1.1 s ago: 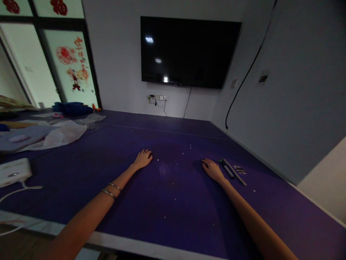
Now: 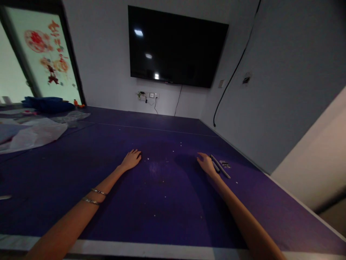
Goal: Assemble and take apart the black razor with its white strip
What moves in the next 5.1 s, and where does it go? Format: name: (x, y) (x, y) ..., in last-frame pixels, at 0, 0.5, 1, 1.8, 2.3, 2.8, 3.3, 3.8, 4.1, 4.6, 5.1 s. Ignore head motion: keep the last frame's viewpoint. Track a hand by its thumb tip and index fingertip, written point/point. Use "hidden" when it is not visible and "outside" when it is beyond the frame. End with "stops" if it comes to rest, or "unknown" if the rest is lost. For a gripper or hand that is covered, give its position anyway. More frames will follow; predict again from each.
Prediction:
black razor: (215, 166) (213, 162) (214, 163) (191, 152) (177, 153) (160, 156) stops
white curved strip: (221, 167) (221, 167) (221, 167) (221, 167) (221, 167) (221, 167) (221, 167) (219, 165) (219, 164) (215, 163) (172, 157)
left hand: (141, 156)/(141, 152) (141, 156)/(141, 152) (141, 156)/(142, 152) (184, 154)/(183, 158) (182, 154)/(179, 162) (161, 154)/(158, 159) (159, 155)/(156, 157) (159, 159)/(155, 160) (158, 158)/(155, 161) (160, 157)/(156, 161) (160, 155)/(155, 161)
right hand: (199, 157)/(197, 153) (217, 166)/(216, 165) (218, 168)/(216, 167) (195, 158)/(193, 160) (183, 162)/(181, 162) (192, 167)/(190, 168) (211, 174)/(208, 175) (227, 172)/(229, 169) (222, 171)/(228, 176) (216, 168)/(219, 173) (172, 162)/(174, 164)

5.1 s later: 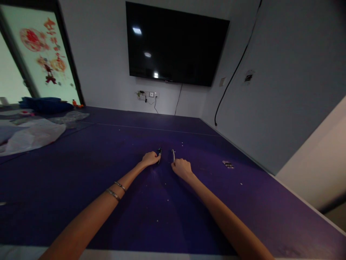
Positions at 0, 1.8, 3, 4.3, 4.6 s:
razor blade cartridges: (228, 165) hidden (180, 156) stops
left hand: (161, 156)/(157, 162) (155, 153)/(154, 159) (156, 154)/(156, 160) (150, 150)/(151, 153) (142, 151)/(143, 148)

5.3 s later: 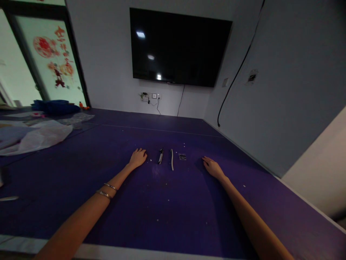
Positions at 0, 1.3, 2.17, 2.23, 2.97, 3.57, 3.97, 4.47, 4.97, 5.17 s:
black razor: (161, 157) (163, 154) (152, 155) (151, 155) (151, 153) (162, 147) (166, 152) (167, 148) stops
white curved strip: (172, 160) (172, 160) (172, 160) (172, 160) (172, 160) (172, 160) (172, 160) (172, 160) (176, 152) (185, 147)
left hand: (146, 154)/(147, 151) (165, 150)/(163, 154) unknown
right hand: (204, 162)/(202, 158) (204, 162)/(201, 158) (204, 162)/(202, 159) (204, 162)/(202, 159) (204, 163)/(202, 159) (204, 162)/(202, 159) (204, 162)/(201, 158) (172, 157)/(176, 159) (178, 155)/(180, 157) (187, 150)/(189, 155)

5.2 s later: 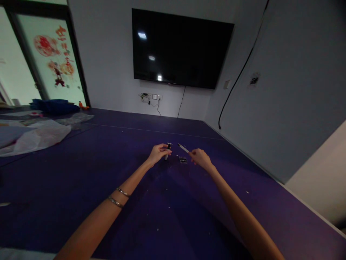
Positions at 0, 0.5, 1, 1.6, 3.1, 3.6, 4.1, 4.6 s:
white curved strip: (186, 150) (189, 143) (181, 148) (182, 148) (183, 148) (182, 149) (184, 148) (185, 150)
right hand: (189, 153)/(190, 158) (198, 150)/(194, 144) (194, 152)/(188, 149) (194, 151)/(189, 149) (194, 152)/(190, 149) (195, 153)/(190, 150) stops

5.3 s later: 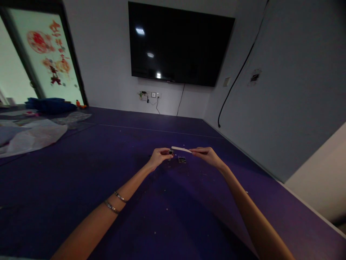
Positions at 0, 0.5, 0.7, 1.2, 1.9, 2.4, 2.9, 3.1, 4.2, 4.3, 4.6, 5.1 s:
white curved strip: (182, 149) (181, 149) (180, 150) (180, 151) (192, 136) (183, 153) (181, 157) stops
left hand: (174, 157)/(174, 152) (174, 157)/(175, 154) (175, 158)/(175, 155) (175, 158)/(174, 155) (169, 152)/(166, 150) (168, 151)/(170, 153) (170, 154)/(171, 155) (171, 154)/(171, 156) (173, 156)/(173, 157) stops
right hand: (194, 154)/(189, 150) (194, 154)/(189, 150) (193, 153)/(188, 151) (194, 153)/(188, 150) (193, 146)/(192, 140) (186, 164)/(184, 154) (184, 169)/(181, 158) (183, 169)/(180, 159) (181, 171)/(181, 160) stops

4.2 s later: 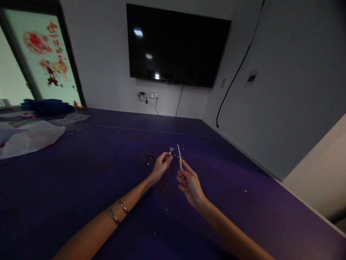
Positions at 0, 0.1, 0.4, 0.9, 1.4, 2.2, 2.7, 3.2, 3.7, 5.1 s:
white curved strip: (180, 158) (179, 160) (179, 157) (178, 159) (176, 165) (188, 145) (183, 150) (183, 150) (181, 151) (191, 139)
left hand: (172, 156)/(172, 157) (173, 157)/(172, 157) (173, 157)/(173, 157) (173, 157)/(173, 157) (173, 156)/(172, 156) (172, 153)/(173, 157) (173, 153)/(174, 160) (173, 153)/(175, 160) (171, 152)/(178, 161) (173, 152)/(174, 156)
right hand: (180, 172)/(180, 160) (179, 173)/(179, 162) (179, 171)/(179, 160) (179, 172)/(179, 160) (179, 178)/(178, 166) (194, 146)/(194, 157) (190, 151)/(188, 161) (190, 151)/(188, 161) (187, 153)/(185, 162) (196, 142)/(195, 153)

